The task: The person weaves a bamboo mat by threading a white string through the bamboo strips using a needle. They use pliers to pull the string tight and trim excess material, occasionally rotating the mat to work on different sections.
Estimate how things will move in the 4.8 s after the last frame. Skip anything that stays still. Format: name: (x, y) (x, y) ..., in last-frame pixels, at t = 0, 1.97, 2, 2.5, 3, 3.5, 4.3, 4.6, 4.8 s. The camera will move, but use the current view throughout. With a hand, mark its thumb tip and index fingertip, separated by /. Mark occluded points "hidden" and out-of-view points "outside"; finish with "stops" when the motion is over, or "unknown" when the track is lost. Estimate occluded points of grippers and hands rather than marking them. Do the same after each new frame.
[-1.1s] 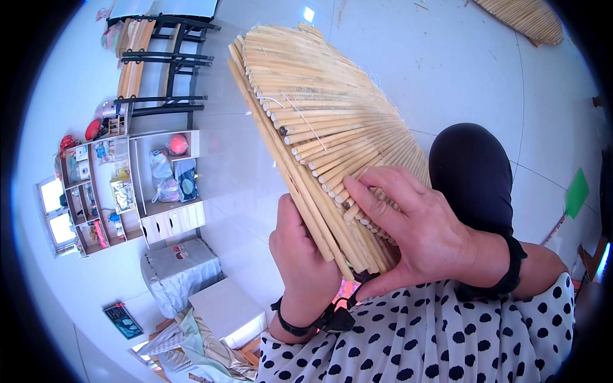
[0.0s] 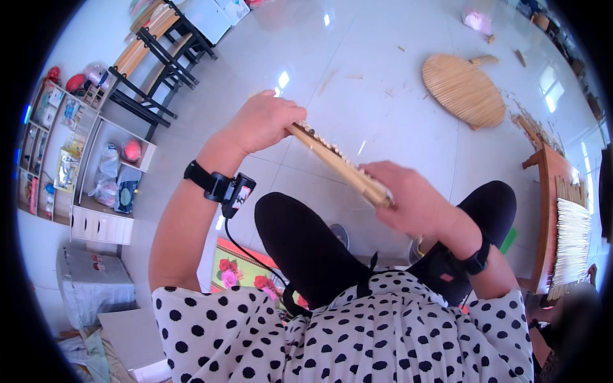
round woven bamboo mat: (340, 165) (378, 148) (382, 147) (396, 148) (397, 143) (386, 156) (388, 145) stops
dark metal pliers: hidden hidden hidden (284, 300) (284, 300) (280, 297) (390, 208) (406, 204) (408, 204)
left hand: (289, 127)/(297, 120) (344, 242)/(337, 225) (306, 232)/(298, 214) (252, 266)/(248, 261) (305, 280)/(301, 285) (295, 297)/(292, 297) (398, 240)/(388, 237) (412, 235)/(402, 230) (416, 233)/(403, 231)
right hand: (383, 202)/(368, 160) (411, 169)/(423, 167) (413, 166)/(425, 164) (444, 151)/(459, 158) (453, 149)/(471, 154) (428, 178)/(440, 188) (427, 177)/(435, 181) stops

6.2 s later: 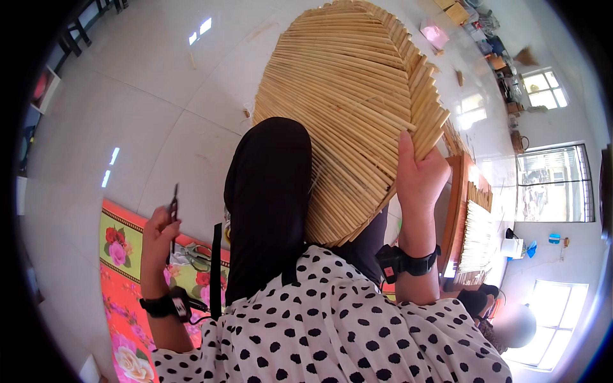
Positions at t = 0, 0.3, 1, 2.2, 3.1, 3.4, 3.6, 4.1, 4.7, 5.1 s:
round woven bamboo mat: (350, 115) (350, 117) (343, 128) (342, 120) (347, 112) stops
dark metal pliers: (173, 211) (171, 260) (184, 268) stops
white string: (328, 180) (331, 179) (340, 123) (329, 158) (355, 163) (376, 159) (372, 160) (355, 142) (374, 156) (374, 161)
left hand: (177, 230)/(178, 230) (178, 263)/(174, 268) (298, 159)/(304, 152) (311, 164)/(312, 163) (337, 171)/(338, 167) (361, 161)/(363, 159) (368, 164)/(366, 162) (352, 135)/(351, 137) (366, 162)/(363, 150) (360, 171)/(359, 173)
right hand: (404, 132)/(407, 139) (405, 133)/(410, 135) (400, 132)/(406, 136) (395, 144)/(402, 149) (388, 148)/(396, 151) (382, 154)/(394, 153) (382, 154)/(394, 153) (388, 156)/(394, 155) stops

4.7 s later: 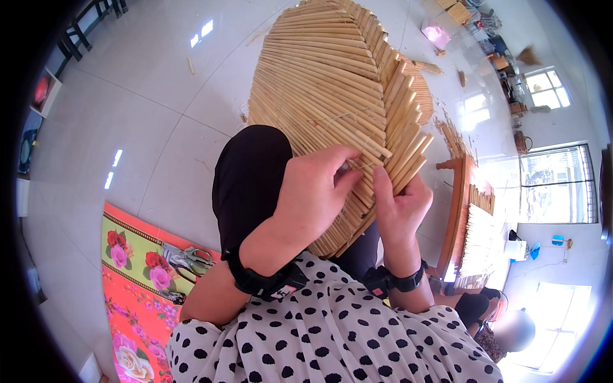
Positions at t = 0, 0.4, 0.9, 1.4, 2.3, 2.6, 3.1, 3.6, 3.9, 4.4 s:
round woven bamboo mat: (335, 115) (336, 116) (332, 106) (338, 97) (334, 96) (335, 100) (334, 98) (334, 99) (331, 103) (336, 101)
white string: (362, 165) (362, 170) (363, 151) (376, 108) (369, 96) (367, 101) (364, 109) (350, 106) (349, 122) (349, 127)
left hand: (354, 171)/(351, 159) (347, 181)/(346, 182) (359, 125)/(365, 135) (373, 107)/(371, 117) (368, 104)/(363, 114) (365, 113)/(363, 122) (362, 114)/(358, 122) (343, 114)/(340, 121) (336, 126)/(337, 130) (339, 151)/(339, 150)
right hand: (376, 169)/(384, 165) (375, 168)/(383, 163) (372, 165)/(381, 160) (378, 159)/(388, 153) (383, 155)/(390, 152) (385, 155)/(393, 150) (383, 149)/(395, 144) (398, 150)/(398, 148) (401, 156)/(401, 146) (401, 159)/(405, 149)

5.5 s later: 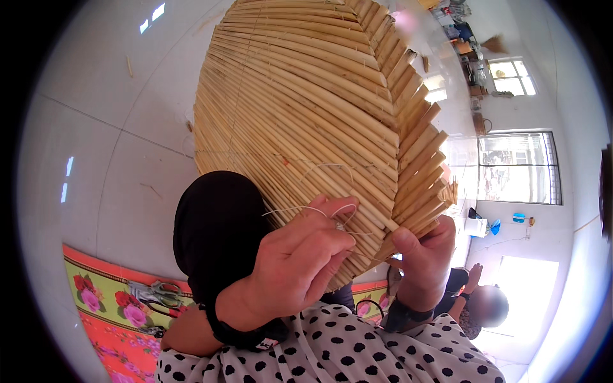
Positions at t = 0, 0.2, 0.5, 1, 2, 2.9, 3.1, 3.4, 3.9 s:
round woven bamboo mat: (316, 139) (315, 142) (311, 141) (308, 143) (312, 153) (313, 158) stops
white string: (330, 211) (325, 212) (323, 210) (320, 213) (333, 228) (286, 255) (342, 235) (347, 229) (348, 229)
left hand: (340, 241)/(347, 240) (335, 240)/(345, 241) (332, 239)/(340, 238) (333, 242)/(339, 243) (323, 232)/(320, 229) (260, 243)/(270, 232) (297, 256)/(308, 241) (305, 251)/(314, 239) (313, 253)/(317, 245)
right hand: (393, 235)/(388, 216) (390, 238)/(389, 216) (384, 238)/(387, 216) (384, 237)/(387, 215) (375, 231)/(374, 214) (357, 235)/(364, 219) (355, 232)/(364, 220) (353, 231)/(364, 222) (354, 231)/(368, 225)

